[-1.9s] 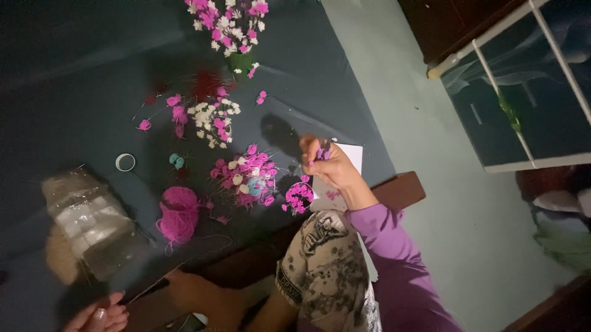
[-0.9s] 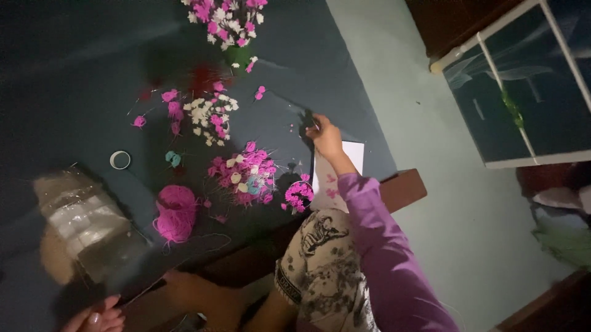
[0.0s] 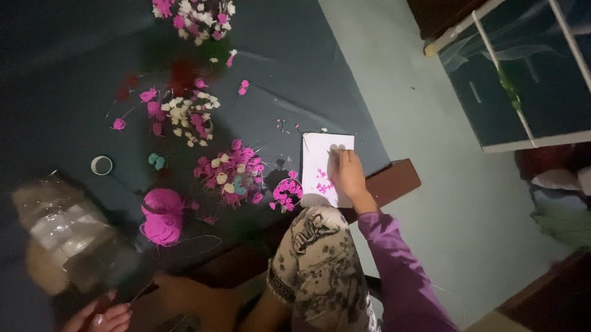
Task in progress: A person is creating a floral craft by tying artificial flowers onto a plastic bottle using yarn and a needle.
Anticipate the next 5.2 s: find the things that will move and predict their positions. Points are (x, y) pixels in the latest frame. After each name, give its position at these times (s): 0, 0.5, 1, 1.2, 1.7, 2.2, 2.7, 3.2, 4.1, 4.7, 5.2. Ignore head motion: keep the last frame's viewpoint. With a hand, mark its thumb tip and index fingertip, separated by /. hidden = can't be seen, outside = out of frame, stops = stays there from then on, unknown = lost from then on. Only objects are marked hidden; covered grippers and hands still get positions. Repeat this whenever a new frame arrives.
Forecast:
clear plastic bottle wrapped with twine: (66, 232) (66, 232) (66, 232) (66, 232) (66, 232) (66, 232) (57, 222) (65, 262) (147, 325) (175, 319) (163, 318)
thin metal wire: hidden hidden hidden hidden hidden hidden hidden hidden hidden (253, 318) (262, 306)
left hand: (102, 303)/(116, 289) (142, 301)/(145, 281) outside/(224, 302) outside/(198, 308) (154, 226)/(149, 221) (156, 198)/(134, 190) (113, 202)/(33, 197) (113, 257)/(29, 189) (177, 293)/(157, 245) (203, 301)/(192, 271) (206, 297)/(193, 258)
right hand: (335, 161)/(337, 147) (337, 171)/(335, 155) outside/(209, 312) outside/(206, 321) (286, 275)/(278, 254) (285, 247)/(284, 247) (269, 258)/(265, 246) (226, 226)/(222, 225) (190, 286)/(192, 288) (263, 316)/(277, 321) (284, 304)/(302, 316)

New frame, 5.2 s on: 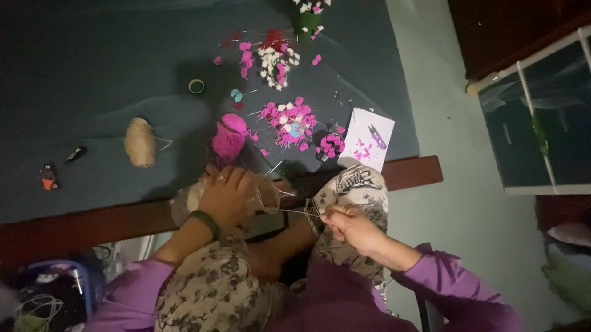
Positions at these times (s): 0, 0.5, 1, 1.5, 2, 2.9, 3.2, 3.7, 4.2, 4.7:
clear plastic bottle wrapped with twine: (224, 200) (222, 204) (212, 194) (203, 207) (208, 209) (220, 198) (229, 208) (232, 207) (221, 200) (225, 200)
thin metal wire: (303, 212) (306, 211) (273, 189) (277, 189) (285, 206) (285, 212) (297, 228) (309, 236) (310, 164) (299, 215)
left hand: (250, 210)/(249, 173) (250, 207)/(252, 176) (257, 206)/(259, 172) (257, 199)/(263, 195) (258, 206)/(275, 205) (268, 207)/(263, 205) (274, 224)/(271, 217) (274, 227)/(268, 221) (255, 187)/(250, 192) (261, 208)/(272, 196)
right hand: (321, 215)/(335, 227) (339, 213)/(341, 225) (279, 184)/(286, 188) (288, 184)/(291, 186) (301, 200)/(299, 205) (294, 215)/(296, 215) (320, 237)/(313, 235) (327, 243)/(330, 244) (341, 164)/(334, 158) (331, 194)/(333, 204)

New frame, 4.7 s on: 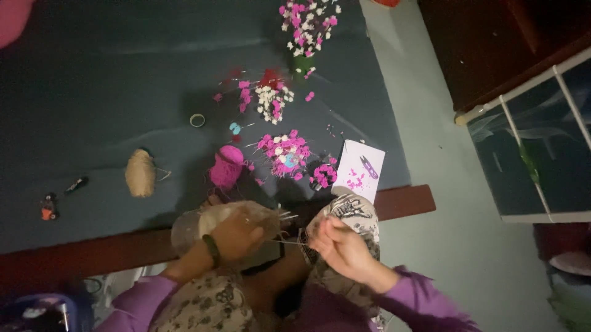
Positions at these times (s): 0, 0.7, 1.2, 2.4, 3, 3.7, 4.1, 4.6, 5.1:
clear plastic bottle wrapped with twine: (224, 227) (237, 234) (228, 172) (262, 170) (242, 204) (236, 217) (253, 201) (271, 178) (273, 203)
thin metal wire: (295, 243) (319, 257) (169, 64) (135, 106) hidden hidden hidden (124, 65) (249, 42)
left hand: (259, 235)/(270, 223) (274, 255)/(269, 246) (211, 132)/(204, 139) (175, 119)/(187, 127) (137, 142)/(138, 140) (93, 151)/(89, 148) (87, 134)/(92, 132) (217, 125)/(220, 122) (272, 153)/(272, 157)
right hand: (327, 221)/(328, 231) (363, 242)/(364, 255) (273, 231)/(305, 167) (282, 220)/(318, 175) (261, 243)/(281, 209) (269, 256)/(287, 229) (282, 252)/(309, 199) (321, 221)/(320, 180) (299, 190)/(297, 177)

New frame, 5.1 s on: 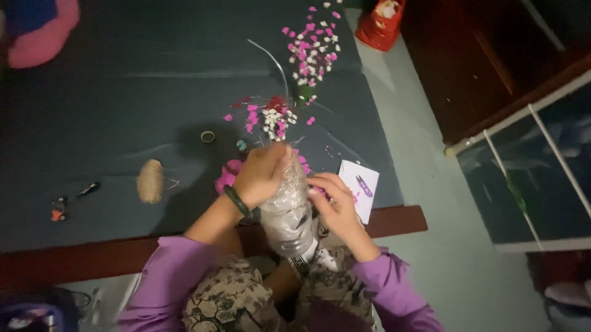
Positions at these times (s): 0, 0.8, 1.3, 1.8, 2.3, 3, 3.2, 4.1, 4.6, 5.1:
clear plastic bottle wrapped with twine: (284, 203) (285, 200) (275, 216) (269, 186) (259, 200) (261, 203) (257, 203) (257, 208) (254, 229) (274, 236)
thin metal wire: (277, 66) (244, 79) (349, 141) (343, 213) (368, 225) (378, 214) (370, 226) (307, 218) (299, 227) (320, 247)
left hand: (288, 157)/(286, 162) (287, 155)/(287, 164) (300, 187)/(304, 182) (315, 199)/(318, 197) (302, 210)/(300, 208) (292, 211)/(291, 208) (286, 211)/(284, 207) (274, 223)/(264, 208) (268, 247)/(280, 225) (277, 249)/(279, 231)
right hand: (307, 194)/(306, 182) (292, 197)/(299, 190) (312, 194)/(311, 180) (357, 224)/(358, 226) (388, 236)/(375, 226) (407, 215)/(425, 201) (415, 221)/(402, 218) (347, 194)/(340, 185) (316, 206)/(310, 211) (345, 214)/(338, 224)

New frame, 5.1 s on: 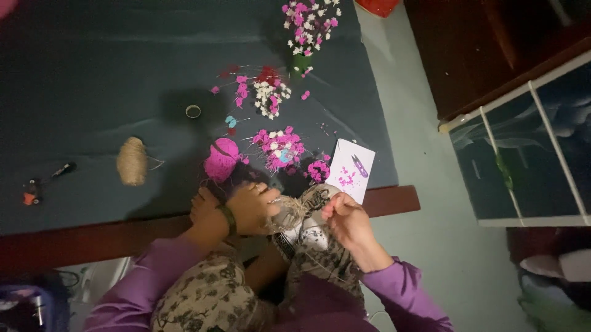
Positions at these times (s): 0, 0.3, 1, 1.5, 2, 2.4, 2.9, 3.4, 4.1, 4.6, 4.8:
clear plastic bottle wrapped with twine: (268, 214) (271, 211) (234, 164) (256, 161) (251, 162) (260, 160) (237, 142) (234, 131) (234, 134) (231, 134) (240, 131)
thin metal wire: (316, 225) (322, 220) (250, 210) (256, 223) (264, 237) (267, 232) (286, 221) (287, 224) (284, 211) (287, 207) (290, 209)
left hand: (271, 226)/(273, 209) (278, 217)/(279, 200) (227, 185)/(226, 198) (259, 168)/(262, 181) (252, 175)/(258, 185) (258, 175)/(261, 180) (241, 183)/(256, 168) (255, 182)/(251, 166) (258, 180)/(259, 171) (256, 178)/(256, 166) (261, 178)/(265, 164)
right hand: (341, 191)/(335, 202) (359, 190)/(348, 201) (260, 206)/(257, 208) (256, 227)/(249, 230) (264, 238)/(261, 243) (271, 253)/(270, 258) (283, 248)/(293, 248) (296, 242)/(292, 241) (289, 230)/(287, 210) (294, 229)/(289, 209) (300, 221)/(293, 216)

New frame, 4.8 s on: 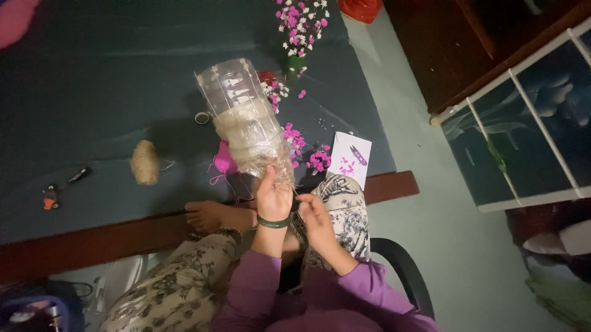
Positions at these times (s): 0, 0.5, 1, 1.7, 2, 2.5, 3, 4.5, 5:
clear plastic bottle wrapped with twine: (245, 122) (257, 122) (256, 118) (276, 121) (275, 119) (287, 118) (302, 130) (146, 132) (110, 155)
thin metal wire: (295, 193) (302, 200) (299, 202) (303, 201) (300, 200) (305, 190) (342, 82) (380, 124) (355, 138)
left hand: (267, 164)/(269, 152) (276, 165)/(272, 149) (272, 163)/(271, 150) (294, 166)/(287, 160) (292, 161)/(283, 165) (298, 170)/(294, 152) (300, 179)/(298, 156) (141, 159)/(123, 153) (263, 132)/(268, 133)
right hand: (306, 204)/(299, 200) (306, 205)/(299, 212) (304, 211)/(301, 218) (302, 205)/(303, 210) (301, 209)/(301, 211) (306, 195)/(305, 200) (348, 150)/(344, 146) (452, 74)/(448, 71) (416, 104)/(412, 102)

